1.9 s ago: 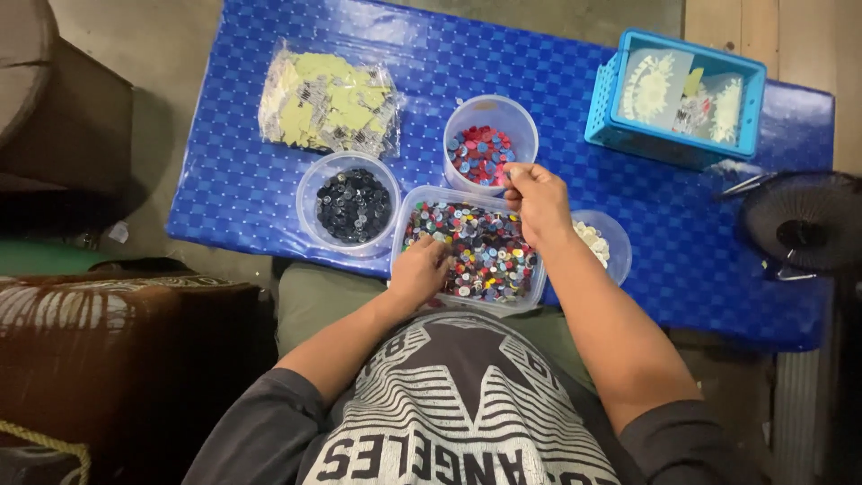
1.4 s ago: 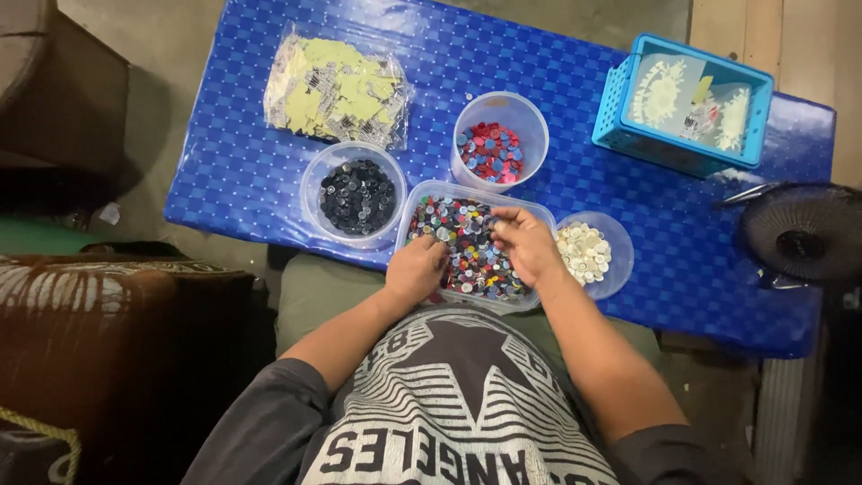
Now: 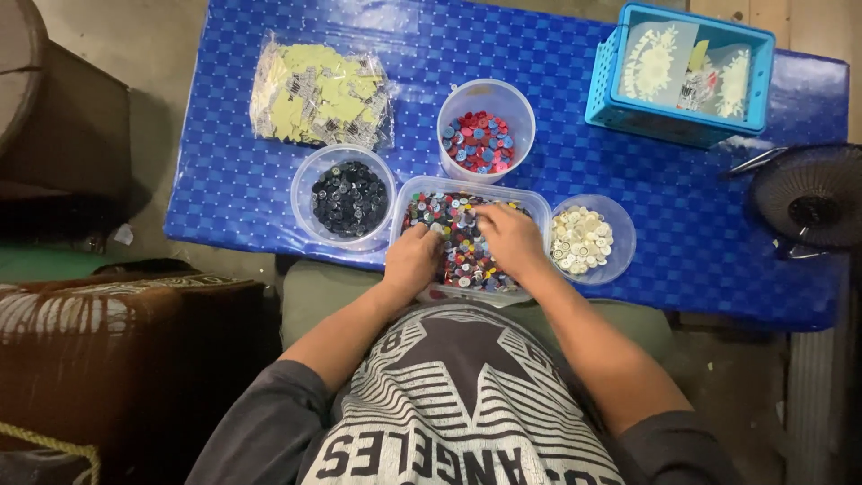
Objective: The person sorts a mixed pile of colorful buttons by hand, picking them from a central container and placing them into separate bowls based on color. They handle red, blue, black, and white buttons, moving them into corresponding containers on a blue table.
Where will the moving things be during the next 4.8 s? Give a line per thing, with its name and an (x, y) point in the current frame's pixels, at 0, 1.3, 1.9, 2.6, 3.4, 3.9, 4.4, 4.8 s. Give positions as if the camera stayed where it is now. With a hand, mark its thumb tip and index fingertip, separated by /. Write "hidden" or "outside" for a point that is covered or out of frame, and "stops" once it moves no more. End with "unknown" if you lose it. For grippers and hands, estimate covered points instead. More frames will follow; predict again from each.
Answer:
small dark button: hidden (449, 233) (464, 244) hidden hidden hidden hidden hidden
left hand: (438, 244)/(434, 243) (447, 233)/(446, 238) (461, 247)/(461, 250) (478, 148)/(473, 151) (426, 175)/(421, 180) (371, 208)/(366, 196) (433, 243)/(428, 244) (438, 237)/(439, 231)
right hand: (481, 221)/(474, 210) (502, 250)/(502, 240) (466, 255)/(465, 248) (485, 259)/(486, 255) (492, 252)/(486, 243) stops

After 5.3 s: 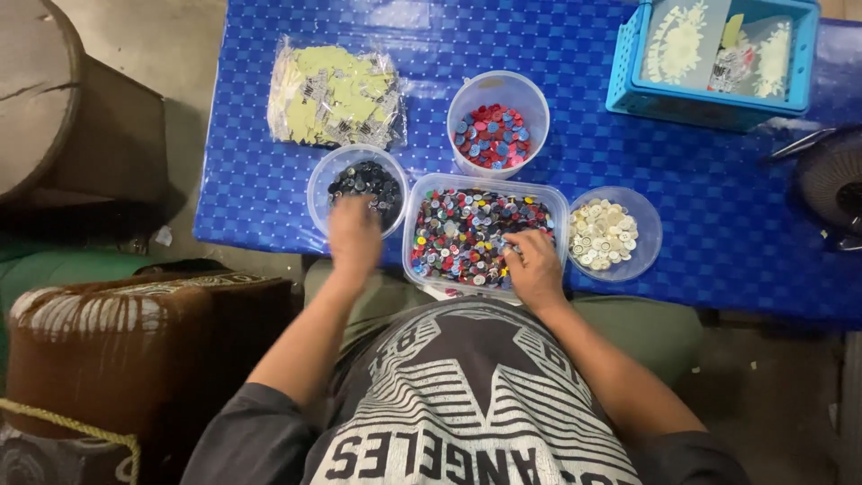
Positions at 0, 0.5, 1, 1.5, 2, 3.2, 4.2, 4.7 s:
left hand: (372, 214)/(375, 200) (457, 244)/(452, 241) (471, 244)/(469, 241) (482, 260)/(479, 258) (463, 232)/(463, 233) (462, 240)/(461, 238) (396, 214)/(395, 211) (456, 234)/(458, 220)
right hand: (508, 250)/(506, 239) (500, 260)/(499, 246) (491, 254)/(489, 241) (493, 240)/(494, 241) (511, 219)/(510, 210) (512, 246)/(513, 243) (518, 222)/(513, 216) (523, 242)/(520, 230)

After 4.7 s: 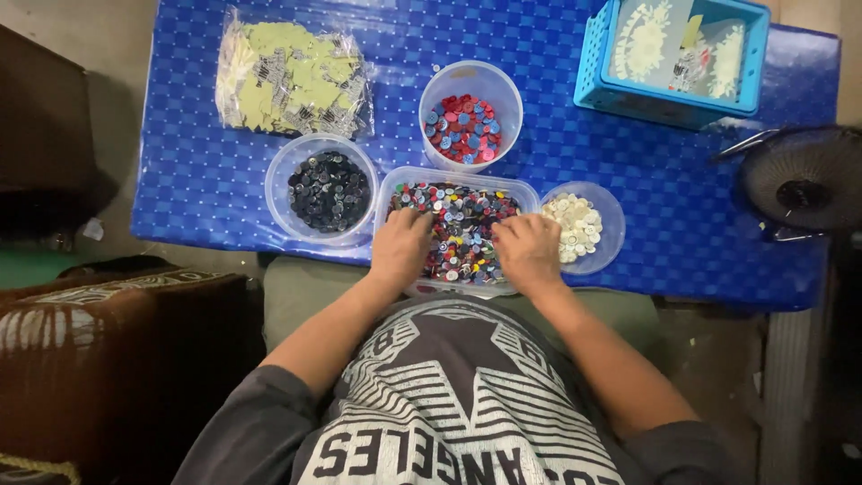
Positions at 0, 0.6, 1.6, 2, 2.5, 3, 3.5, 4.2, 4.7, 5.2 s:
red button: hidden hidden hidden hidden hidden hidden (485, 242) (481, 146) hidden hidden
black button: hidden hidden hidden hidden hidden (489, 238) (492, 224) (501, 138) hidden hidden
left hand: (428, 232)/(430, 217) (435, 239)/(432, 236) (400, 209)/(401, 207) (352, 206)/(346, 191) (425, 246)/(426, 228) stops
right hand: (496, 238)/(492, 227) (483, 246)/(486, 232) (483, 247)/(486, 232) (480, 243)/(484, 220) (475, 239)/(479, 237) (488, 245)/(487, 240) (491, 230)/(489, 235) (500, 139)/(498, 145) (403, 193)/(397, 186) (477, 245)/(475, 239)

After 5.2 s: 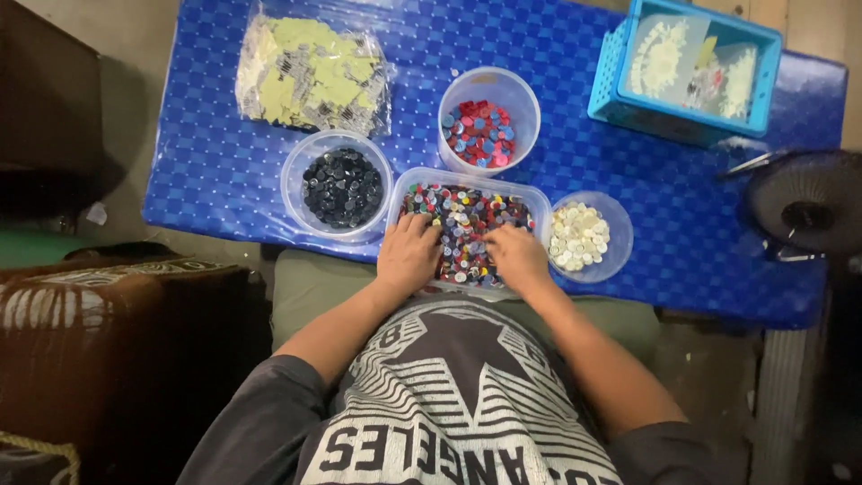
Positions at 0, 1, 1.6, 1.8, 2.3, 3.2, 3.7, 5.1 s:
left hand: (439, 248)/(438, 231) (439, 248)/(439, 231) (452, 234)/(446, 231) (448, 228)/(452, 228) (476, 159)/(486, 148) (434, 242)/(430, 243) (437, 236)/(438, 238) (437, 237)/(436, 233)
right hand: (488, 247)/(486, 241) (460, 229)/(460, 226) (505, 242)/(502, 234) (495, 248)/(494, 239) (494, 249)/(496, 239) (502, 244)/(500, 244) (504, 245)/(498, 244) (492, 252)/(494, 252)

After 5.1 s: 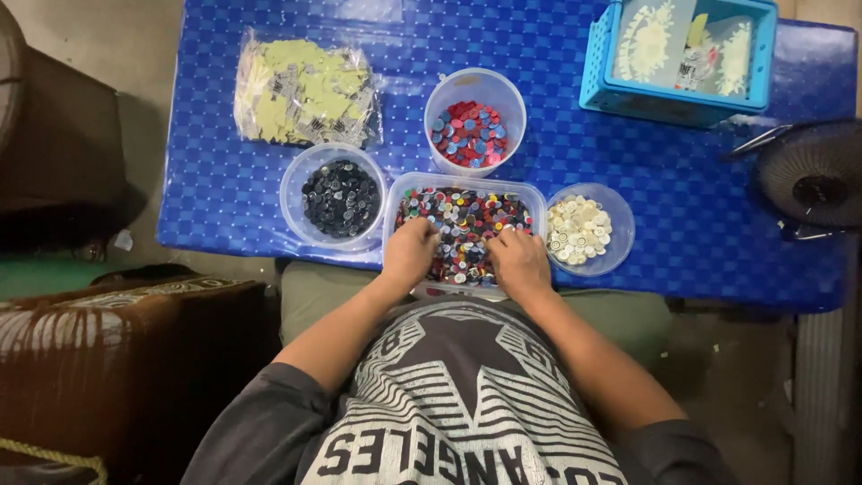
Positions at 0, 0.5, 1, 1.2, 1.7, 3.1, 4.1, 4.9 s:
left hand: (435, 239)/(433, 235) (429, 235)/(431, 236) (433, 242)/(434, 239) (434, 242)/(437, 236) (436, 243)/(433, 238) (431, 245)/(428, 237) (426, 217)/(430, 225) (417, 214)/(426, 219)
right hand: (490, 250)/(492, 249) (500, 242)/(489, 238) (505, 237)/(492, 230) (501, 240)/(490, 230) (498, 241)/(495, 237) (492, 150)/(501, 121) (482, 253)/(483, 237) (481, 254)/(483, 237)

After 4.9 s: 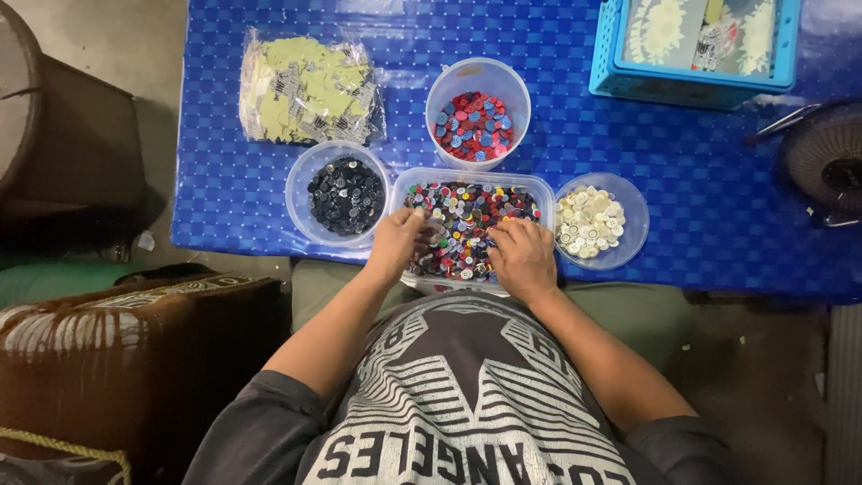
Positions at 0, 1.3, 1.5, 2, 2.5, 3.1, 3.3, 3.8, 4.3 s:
left hand: (421, 211)/(431, 215) (435, 229)/(439, 219) (431, 230)/(439, 220) (442, 229)/(443, 224) (439, 238)/(441, 233) (435, 221)/(435, 218) (451, 183)/(452, 182) (461, 198)/(464, 186) (470, 247)/(466, 235)
right hand: (489, 249)/(490, 232) (491, 251)/(490, 233) (495, 249)/(494, 245) (497, 242)/(491, 232) (503, 237)/(496, 229) (493, 234)/(494, 229) (493, 242)/(491, 238) (504, 237)/(500, 228) (492, 235)/(488, 230)

